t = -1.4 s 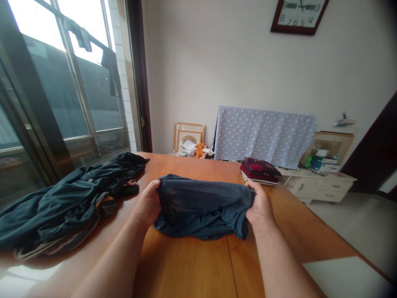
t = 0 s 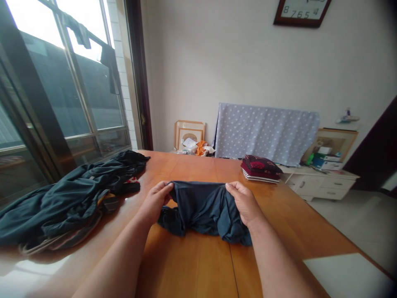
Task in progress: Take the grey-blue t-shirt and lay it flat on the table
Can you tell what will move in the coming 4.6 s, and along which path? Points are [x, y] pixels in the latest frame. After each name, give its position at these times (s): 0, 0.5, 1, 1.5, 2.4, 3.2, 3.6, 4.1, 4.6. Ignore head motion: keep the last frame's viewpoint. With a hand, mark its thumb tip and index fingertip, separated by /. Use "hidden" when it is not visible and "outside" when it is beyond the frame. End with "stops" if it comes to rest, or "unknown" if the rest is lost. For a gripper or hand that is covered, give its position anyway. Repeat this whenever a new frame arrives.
grey-blue t-shirt: [203, 210] [202, 219] [205, 221] [197, 215] [195, 214] [196, 216] [197, 213] [196, 212] [195, 216]
left hand: [175, 187]/[172, 192] [168, 181]/[166, 181] [199, 230]/[200, 220] [174, 184]/[172, 189] [173, 185]/[170, 188] [190, 194]/[188, 202] [184, 191]/[183, 196] [184, 189]/[182, 197] [191, 196]/[188, 200]
right hand: [226, 185]/[226, 189] [217, 201]/[217, 201] [220, 193]/[220, 198] [210, 204]/[208, 207] [205, 200]/[203, 204] [199, 204]/[198, 194] [209, 194]/[207, 193] [213, 188]/[208, 190] [200, 201]/[196, 193]

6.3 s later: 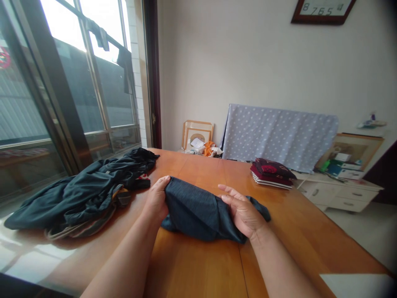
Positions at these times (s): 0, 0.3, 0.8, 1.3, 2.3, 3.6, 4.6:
grey-blue t-shirt: [200, 214] [200, 212] [199, 213] [214, 217] [215, 215] [217, 211] [214, 217]
left hand: [171, 178]/[169, 180] [161, 177]/[158, 179] [173, 180]/[169, 180] [179, 182]/[176, 184] [183, 201]/[184, 198] [185, 193]/[185, 180] [199, 203]/[198, 196]
right hand: [225, 198]/[221, 187] [231, 190]/[230, 183] [206, 214]/[206, 208] [277, 183]/[284, 178] [252, 192]/[253, 191] [256, 186]/[259, 185] [228, 197]/[226, 194]

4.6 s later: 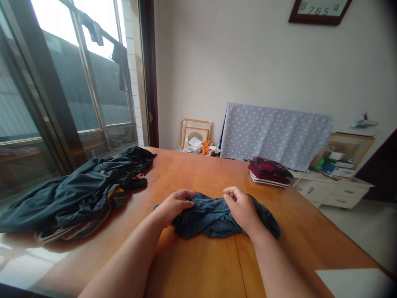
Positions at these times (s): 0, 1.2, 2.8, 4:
grey-blue t-shirt: [212, 217] [210, 215] [221, 211] [217, 222]
left hand: [197, 202]/[196, 196] [190, 196]/[193, 182] [196, 202]/[192, 203] [202, 215]/[204, 207]
right hand: [226, 197]/[224, 194] [222, 196]/[223, 190] [258, 183]/[255, 182] [219, 199]/[219, 202]

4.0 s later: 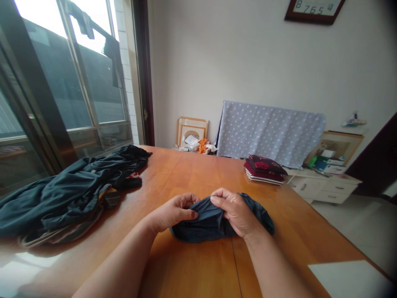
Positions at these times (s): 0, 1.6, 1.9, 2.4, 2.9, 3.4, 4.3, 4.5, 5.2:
grey-blue t-shirt: [212, 221] [204, 218] [202, 217] [195, 199] [205, 221] [203, 225] [202, 219] [198, 218] [186, 213]
left hand: [197, 214]/[200, 206] [172, 183]/[178, 184] [165, 184]/[166, 178] [125, 181]/[117, 176] [159, 182]/[156, 182] [202, 215]/[202, 212] [201, 204]/[205, 198] [194, 195]/[197, 195] [162, 180]/[170, 179]
right hand: [214, 198]/[214, 201] [209, 203]/[208, 202] [210, 205]/[207, 207] [265, 179]/[257, 181] [261, 176]/[243, 175] [222, 192]/[224, 183] [219, 191]/[209, 192] [217, 202]/[211, 191] [233, 187]/[234, 183]

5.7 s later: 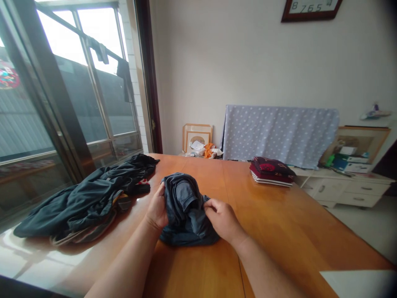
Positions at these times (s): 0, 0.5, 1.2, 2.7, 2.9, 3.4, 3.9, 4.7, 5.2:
grey-blue t-shirt: [187, 214] [189, 216] [199, 210] [203, 216] [201, 217] [201, 211] [204, 215] [205, 220] [205, 220]
left hand: [169, 183]/[182, 182] [164, 184]/[167, 181] [170, 187]/[170, 179] [199, 206]/[196, 207] [187, 191]/[185, 193] [165, 184]/[164, 184] [166, 184]/[164, 186] [185, 197]/[186, 195] [192, 210]/[194, 206]
right hand: [205, 208]/[204, 208] [250, 183]/[249, 185] [242, 183]/[235, 184] [249, 184]/[252, 183] [227, 201]/[236, 211] [250, 183]/[247, 184] unknown

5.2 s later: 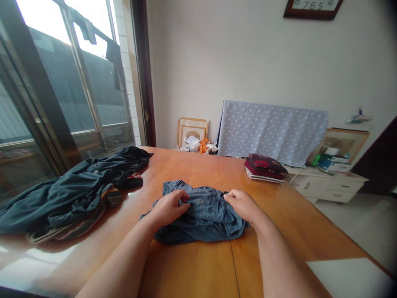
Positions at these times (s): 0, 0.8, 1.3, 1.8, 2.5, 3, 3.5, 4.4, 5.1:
grey-blue t-shirt: [200, 215] [196, 216] [200, 215] [198, 211] [198, 213] [191, 205] [189, 209] [188, 212] [183, 211]
left hand: [187, 205]/[189, 201] [187, 188]/[185, 190] [199, 198]/[202, 208] [191, 193]/[192, 193] [202, 204]/[204, 203] [155, 177]/[156, 176] [157, 178]/[149, 173] [184, 184]/[183, 190] [153, 180]/[151, 180]
right hand: [226, 196]/[228, 203] [216, 203]/[220, 204] [227, 183]/[219, 186] [230, 181]/[221, 184] [228, 184]/[214, 175] [237, 184]/[237, 173] [237, 181]/[235, 171] [219, 188]/[216, 179] [214, 207]/[215, 208]

